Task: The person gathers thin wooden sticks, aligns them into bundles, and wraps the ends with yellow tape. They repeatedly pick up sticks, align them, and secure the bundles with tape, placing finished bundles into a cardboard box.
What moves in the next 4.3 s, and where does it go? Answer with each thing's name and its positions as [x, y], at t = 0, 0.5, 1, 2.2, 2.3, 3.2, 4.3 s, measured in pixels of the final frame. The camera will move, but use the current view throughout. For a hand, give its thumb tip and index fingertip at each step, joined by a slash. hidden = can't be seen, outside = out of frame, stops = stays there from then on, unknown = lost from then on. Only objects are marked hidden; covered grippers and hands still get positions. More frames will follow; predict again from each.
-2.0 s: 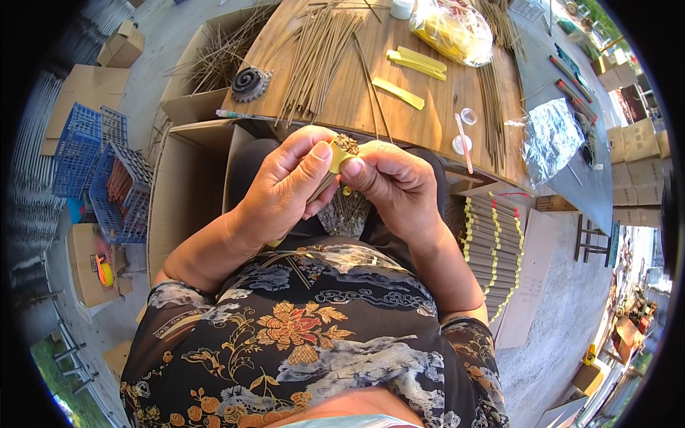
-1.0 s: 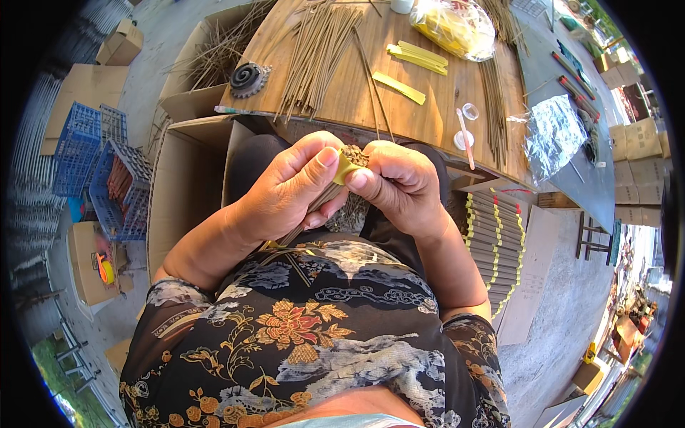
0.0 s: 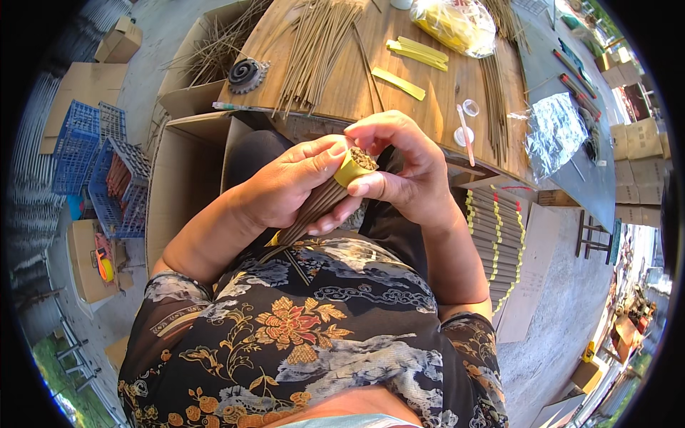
bundle of thin brown sticks: [316, 207] [320, 214] [330, 218] [388, 141] [387, 140] [371, 129] [351, 138]
pale pink glue spatula: [466, 135] [466, 135] [466, 135] [481, 147] [480, 147] [491, 131] [400, 105]
yellow paper strip: [350, 171] [357, 177] [371, 182] [420, 101] [421, 102] [391, 67] [371, 72]
left hand: [337, 142]/[360, 168] [344, 167]/[369, 177] [363, 174]/[370, 205] [408, 87]/[420, 105] [408, 88]/[422, 107] [373, 53]/[400, 78] [345, 69]/[391, 78]
right hand: [348, 182]/[359, 141] [349, 204]/[368, 160] [353, 215]/[387, 167] [491, 157]/[493, 152] [487, 156]/[489, 151] [515, 152]/[509, 150] [448, 118]/[439, 119]

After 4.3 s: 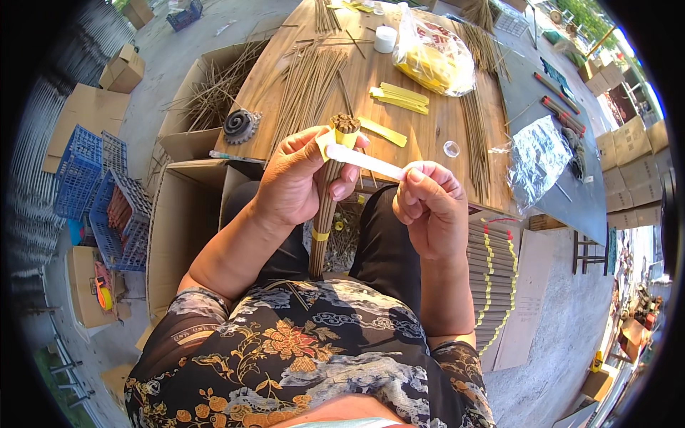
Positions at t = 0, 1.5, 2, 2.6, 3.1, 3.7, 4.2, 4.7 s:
bundle of thin brown sticks: [326, 201] [327, 204] [324, 201] [333, 190] [339, 194] [341, 224] [337, 230] [332, 225]
pale pink glue spatula: [372, 165] [375, 146] [370, 164] [448, 174] stops
yellow paper strip: [342, 139] [346, 148] [334, 136] [344, 130] [369, 140] [369, 177] [370, 182] [364, 172]
left hand: [319, 139]/[361, 142] [321, 136]/[356, 150] [309, 130]/[354, 138] [327, 124]/[355, 133] [357, 139]/[369, 137] [357, 179]/[385, 177] [354, 170]/[379, 195] [346, 159]/[379, 180]
right hand: [416, 173]/[408, 174] [427, 175]/[420, 161] [417, 187]/[413, 174] [454, 190]/[458, 185] [443, 188]/[458, 178] [369, 193]/[376, 162] [375, 199]/[380, 171] [373, 179]/[371, 157]

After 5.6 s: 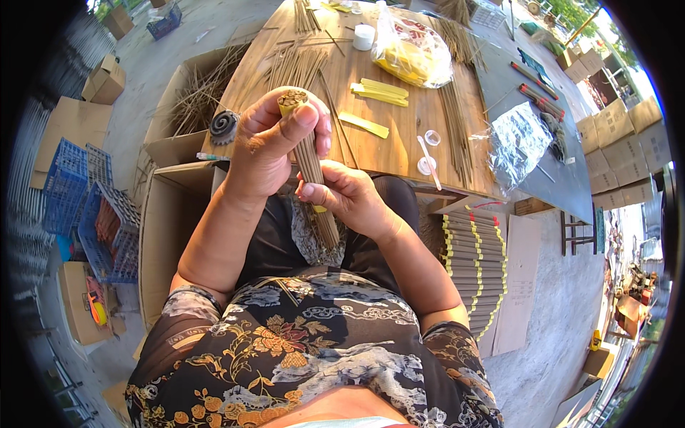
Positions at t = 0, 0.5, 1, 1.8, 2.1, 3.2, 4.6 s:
bundle of thin brown sticks: [311, 173] [308, 186] [311, 182] [301, 144] [243, 142] [266, 168] [292, 164]
yellow paper strip: [291, 109] [293, 140] [299, 131] [423, 144] [350, 167] [325, 258] [327, 251]
left hand: [301, 109]/[320, 115] [326, 135]/[325, 145] [327, 119]/[327, 128] [276, 168]/[251, 107] [180, 106]/[194, 104] [231, 69]/[242, 75] [206, 63]/[239, 48]
right hand: [306, 192]/[302, 183] [289, 205]/[285, 191] [293, 175]/[308, 160] [389, 119]/[378, 118] [332, 145]/[310, 155] [264, 185]/[275, 184] [272, 167]/[273, 159]

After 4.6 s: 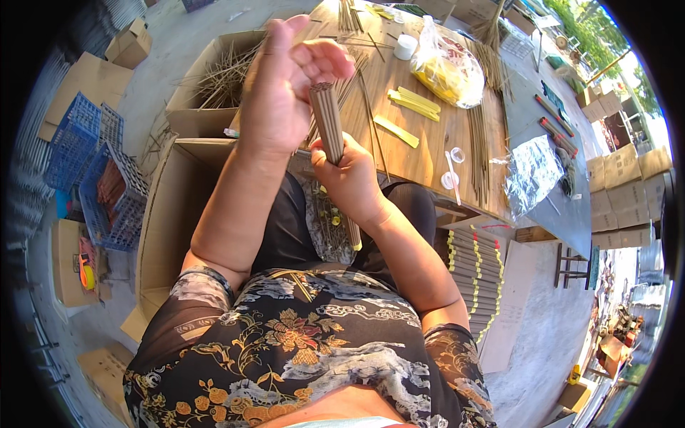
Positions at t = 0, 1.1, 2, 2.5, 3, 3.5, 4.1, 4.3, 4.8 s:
bundle of thin brown sticks: [335, 155] [338, 145] [305, 261] [306, 230] [284, 200] [279, 199] [280, 224] [282, 228] [288, 229]
yellow paper strip: [396, 131] [396, 131] [396, 131] [396, 131] [386, 125] [395, 102] [335, 179] [331, 173] [331, 173]
left hand: [290, 34]/[318, 30] [388, 142]/[372, 119] [351, 213]/[353, 233] [344, 192]/[345, 216] [316, 159]/[316, 181] [314, 153]/[319, 174] [319, 163]/[332, 176] [328, 170]/[343, 177] [320, 164]/[346, 180]
right hand: [315, 154]/[317, 147] [365, 174]/[387, 119] [354, 205]/[349, 204] [360, 179]/[350, 173] [388, 130]/[390, 129] [397, 116]/[398, 113] [346, 178]/[342, 179] [339, 176]/[340, 178] [338, 178]/[342, 186]

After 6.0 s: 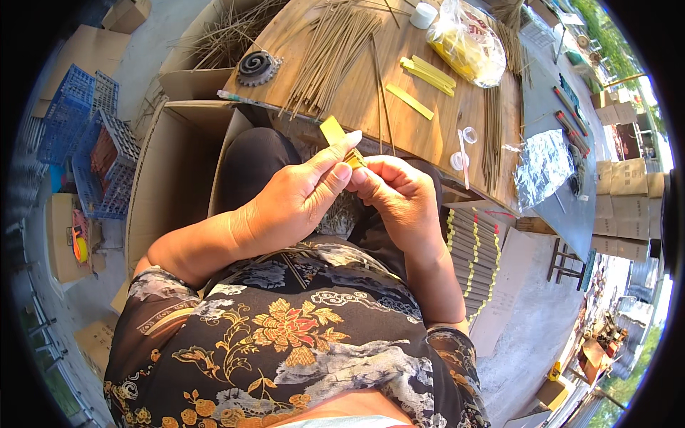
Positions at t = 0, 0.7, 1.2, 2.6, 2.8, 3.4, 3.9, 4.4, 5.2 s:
bundle of thin brown sticks: [321, 198] [330, 228] [327, 239] [326, 210] [329, 213] [339, 229] [370, 216] [397, 171] [363, 166]
pale pink glue spatula: [463, 158] [463, 158] [463, 158] [463, 158] [463, 158] [463, 158] [463, 158] [465, 150] [402, 111]
yellow paper strip: [338, 139] [358, 184] [366, 209] [361, 173] [365, 182] [380, 204] [419, 201] [451, 127] [406, 69]
left hand: [344, 170]/[356, 139] [364, 200]/[366, 159] [361, 211]/[375, 173] [353, 170]/[358, 169] [354, 170]/[364, 176] [371, 199]/[384, 198] [411, 176]/[401, 192] [434, 100]/[442, 118] [380, 54]/[410, 85]
right hand: [356, 179]/[352, 176] [365, 214]/[361, 196] [373, 222]/[369, 208] [367, 187]/[369, 184] [369, 193]/[374, 192] [370, 228]/[392, 187] [426, 194]/[440, 160] [467, 168]/[466, 174] [405, 168]/[417, 144]

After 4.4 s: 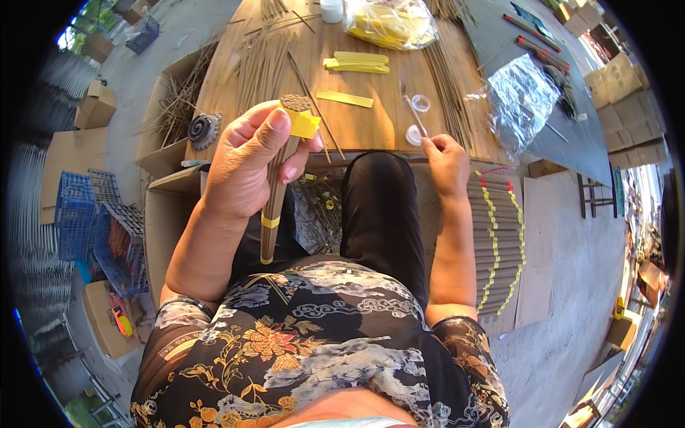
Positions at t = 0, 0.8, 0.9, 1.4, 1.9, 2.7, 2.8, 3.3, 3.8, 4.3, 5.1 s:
bundle of thin brown sticks: [275, 193] [239, 203] [230, 206] [227, 203] [230, 205] [236, 197] [246, 196] [274, 190] [264, 226] [256, 225] [237, 152]
pale pink glue spatula: [418, 121] [267, 132] [254, 130] [248, 137] [265, 138] [409, 99] [418, 111] [408, 122] [371, 160] stops
yellow paper strip: hidden hidden hidden hidden hidden [259, 273] [269, 265] [260, 247] [247, 282] [260, 266] [278, 244]
yellow paper strip: [303, 124] [227, 106] [214, 115] [213, 111] [217, 121] [216, 119] [225, 119] [306, 122] [282, 172] [271, 162] [181, 70]
left hand: [275, 109]/[307, 117] [202, 110]/[246, 113] [191, 113]/[238, 113] [193, 118]/[229, 110] [182, 120]/[247, 112] [183, 119]/[250, 110] [192, 117]/[254, 111] [280, 119]/[311, 108] [252, 168]/[307, 160] [238, 148]/[314, 144] [147, 80]/[199, 51]
right hand: [426, 139]/[431, 146] [305, 179]/[293, 155] [298, 175]/[280, 150] [293, 178]/[279, 151] [304, 171]/[291, 155] [422, 135]/[424, 122] [429, 137]/[433, 127] [398, 138]/[416, 111] [289, 188]/[272, 137] [290, 177]/[269, 132] [272, 214]/[261, 170]

